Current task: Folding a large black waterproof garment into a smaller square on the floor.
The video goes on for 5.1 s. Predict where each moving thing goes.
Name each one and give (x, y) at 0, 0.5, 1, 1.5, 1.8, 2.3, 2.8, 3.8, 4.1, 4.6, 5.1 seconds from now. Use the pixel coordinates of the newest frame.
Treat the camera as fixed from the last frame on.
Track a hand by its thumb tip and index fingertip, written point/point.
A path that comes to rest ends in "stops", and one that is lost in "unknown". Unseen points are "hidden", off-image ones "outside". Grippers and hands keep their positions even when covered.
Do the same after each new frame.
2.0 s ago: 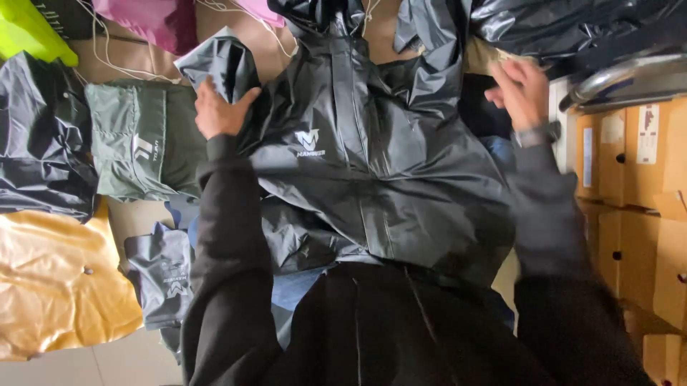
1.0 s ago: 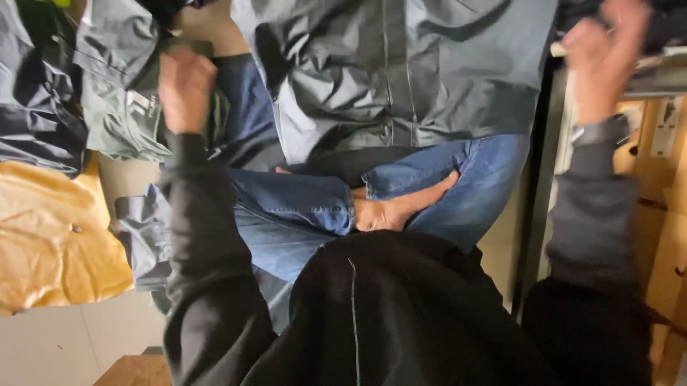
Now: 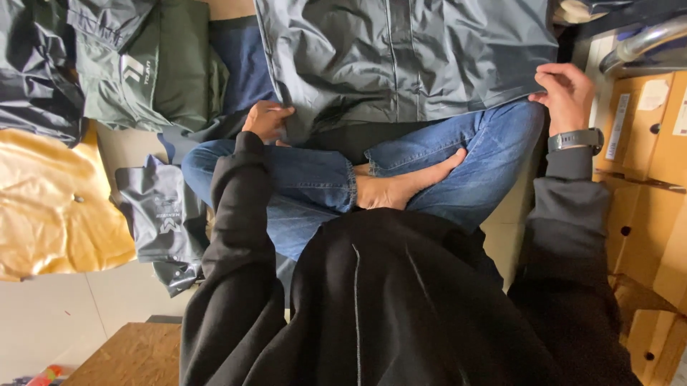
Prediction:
black waterproof jacket with white logo: (403, 51) (396, 48) (402, 38) (396, 5) outside (354, 30) (327, 40) (332, 38) (322, 24) (335, 21) (338, 32)
left hand: (287, 109)/(279, 109) (277, 121)/(268, 114) (393, 137)/(406, 107) (406, 123)/(406, 107) (394, 124)/(400, 116) (218, 161)/(229, 114) (248, 189)/(260, 164) (256, 183)/(262, 161) (279, 148)/(284, 132) (300, 126)/(253, 89) (203, 96)/(206, 91)
right hand: (542, 75)/(540, 70) (541, 95)/(544, 90) (553, 80)/(552, 82) (551, 84)/(561, 86) (553, 83)/(561, 78) (430, 221)/(441, 213) (435, 109)/(443, 97) outside (461, 70)/(481, 47) (357, 94)/(351, 82) (365, 195)/(361, 152)

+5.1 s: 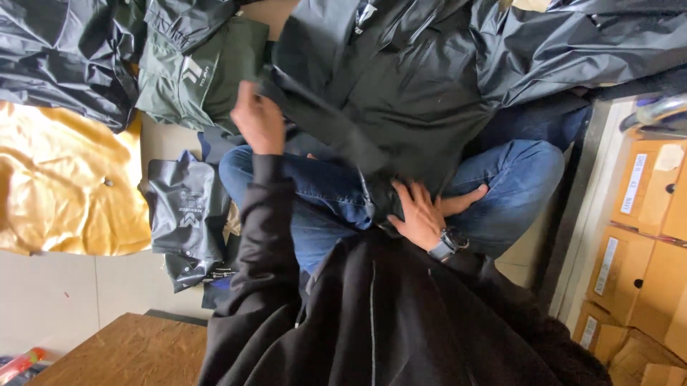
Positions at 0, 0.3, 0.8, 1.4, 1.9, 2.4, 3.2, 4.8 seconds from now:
black waterproof jacket with white logo: (397, 64) (380, 69) (401, 70) (369, 89) (360, 93) (348, 82) (354, 93) (432, 205)
left hand: (261, 99)/(266, 95) (187, 114)/(189, 89) (272, 118)/(264, 118) (141, 118)/(141, 120) (220, 178)/(238, 188) (284, 186)/(285, 195) (288, 195)/(293, 195) (161, 212)/(159, 187)
right hand: (392, 214)/(396, 173) (468, 203)/(453, 192) (495, 146)/(486, 138) (443, 243)/(431, 238) (350, 253)/(357, 228) (381, 165)/(388, 173) (340, 257)/(338, 259) unknown

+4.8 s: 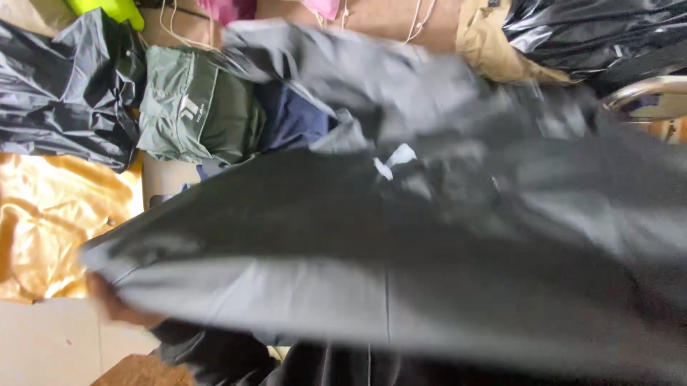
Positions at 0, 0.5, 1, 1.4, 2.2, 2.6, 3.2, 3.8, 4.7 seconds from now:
black waterproof jacket with white logo: (419, 214) (425, 62) outside (397, 87) (395, 105) (380, 102) (363, 101) (376, 101) (381, 79)
left hand: (156, 240)/(154, 216) (196, 73)/(187, 14) outside (253, 58)/(247, 52) (291, 139)/(281, 152) (268, 142)/(257, 137) (268, 158)/(249, 154) (268, 189)/(244, 194) (330, 127)/(313, 98)

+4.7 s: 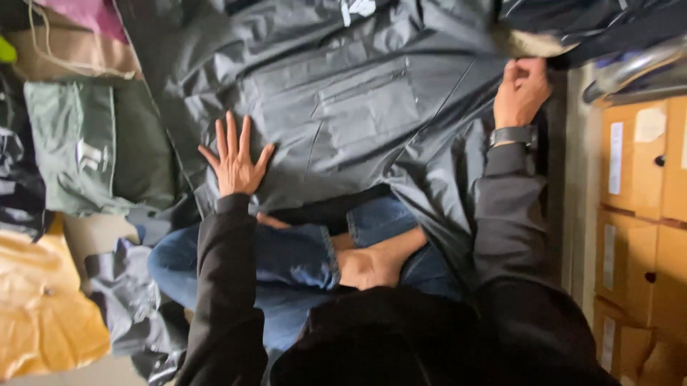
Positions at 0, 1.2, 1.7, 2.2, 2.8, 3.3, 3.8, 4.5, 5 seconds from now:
black waterproof jacket with white logo: (322, 80) (325, 56) (335, 62) (326, 65) (328, 87) (324, 94) (323, 97) (332, 89) (337, 90)
left hand: (275, 148)/(247, 118) (277, 131)/(253, 102) (283, 140)/(254, 108) (274, 131)/(250, 103) (227, 187)/(214, 191) (220, 178)/(209, 186) (220, 185)/(218, 191) (220, 170)/(209, 183) (212, 147)/(210, 147)

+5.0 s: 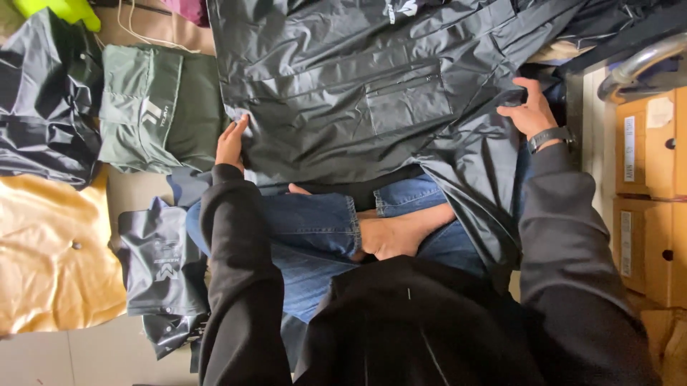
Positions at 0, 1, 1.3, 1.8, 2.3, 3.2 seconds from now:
black waterproof jacket with white logo: (365, 70) (354, 71) (356, 71) (360, 82) (364, 92) (373, 105)
left hand: (246, 109)/(240, 114) (252, 134)/(231, 146) (254, 139)/(230, 152) (260, 160)/(240, 176) (242, 161)/(228, 150) (262, 181)/(249, 161)
right hand: (496, 106)/(514, 83) (505, 88)/(527, 88) (512, 86)/(515, 95) (521, 108)/(527, 104) (502, 301)/(510, 290) (520, 275)/(530, 262)

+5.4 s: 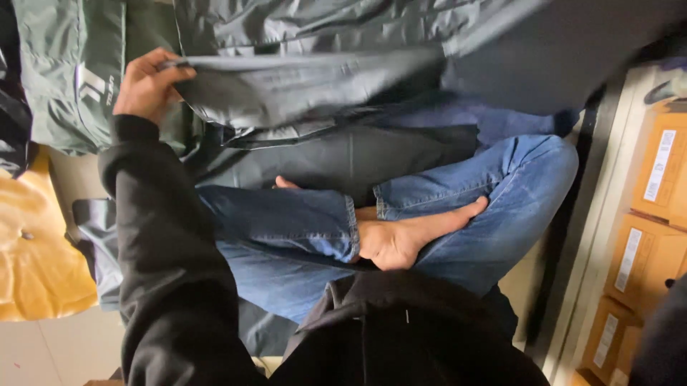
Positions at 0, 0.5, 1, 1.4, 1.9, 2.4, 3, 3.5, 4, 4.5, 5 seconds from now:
black waterproof jacket with white logo: (365, 48) (363, 26) (363, 19) (362, 26) (379, 45) (361, 85) (335, 95) (317, 92) (318, 85) (314, 90) (330, 89)
left hand: (186, 73)/(181, 66) (196, 74)/(192, 59) (207, 73)/(151, 21) (225, 98)/(188, 72) (196, 94)/(181, 76) (222, 159)/(210, 145) (217, 156)/(207, 144) (211, 163)/(205, 157) (200, 120)/(185, 128) (182, 114)/(170, 124) (203, 125)/(190, 126)

